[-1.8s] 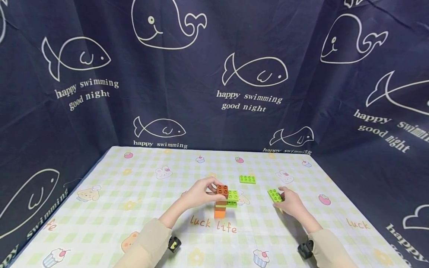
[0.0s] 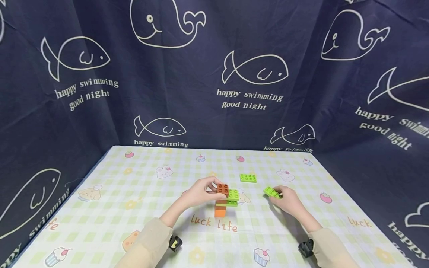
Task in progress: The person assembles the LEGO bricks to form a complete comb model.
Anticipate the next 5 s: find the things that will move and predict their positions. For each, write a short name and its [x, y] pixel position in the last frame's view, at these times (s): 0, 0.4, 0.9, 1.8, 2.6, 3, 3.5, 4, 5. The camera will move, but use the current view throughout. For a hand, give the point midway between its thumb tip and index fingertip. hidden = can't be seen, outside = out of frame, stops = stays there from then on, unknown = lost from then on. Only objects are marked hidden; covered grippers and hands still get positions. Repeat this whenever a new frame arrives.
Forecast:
lime green flat LEGO plate: [272, 193] [270, 192] [268, 190] [263, 185] [253, 182] [249, 182] [244, 182] [238, 181] [232, 184]
right hand: [277, 195] [273, 193] [272, 192] [265, 185] [255, 183] [251, 182] [245, 182] [239, 181] [232, 184]

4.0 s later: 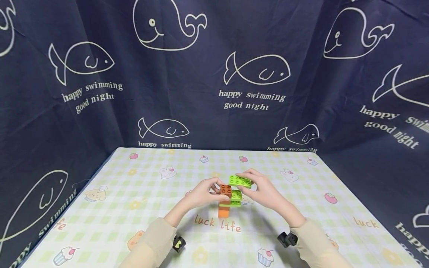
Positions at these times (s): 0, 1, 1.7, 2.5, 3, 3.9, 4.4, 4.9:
lime green flat LEGO plate: [241, 182] [234, 184] [233, 186] stops
right hand: [242, 182] [234, 184] [233, 187] [233, 188] [233, 189] [232, 189] stops

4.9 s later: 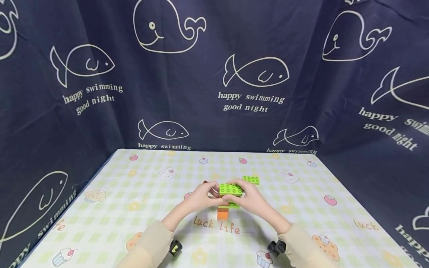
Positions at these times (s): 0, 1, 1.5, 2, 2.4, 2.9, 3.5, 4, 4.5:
left hand: [228, 199] [222, 194] [216, 186] [215, 184] [214, 182] [213, 183] [211, 185] [210, 190] [210, 191]

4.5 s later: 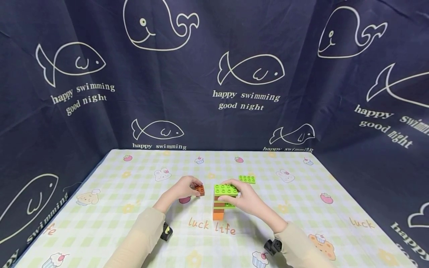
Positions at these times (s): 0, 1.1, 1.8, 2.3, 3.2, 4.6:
brown square LEGO brick: [199, 191] [200, 190] [204, 189] [206, 186] [210, 181] [216, 179]
left hand: [205, 191] [204, 192] [207, 189] [209, 187] [215, 182] [220, 178]

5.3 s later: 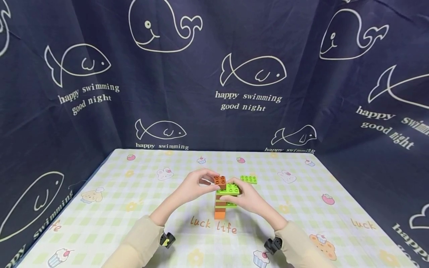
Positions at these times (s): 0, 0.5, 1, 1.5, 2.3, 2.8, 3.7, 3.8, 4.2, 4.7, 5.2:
right hand: [225, 193] [226, 193] [226, 193] [226, 193] [226, 193] [227, 193] [229, 193] [231, 194] [238, 195] [244, 192] [247, 187]

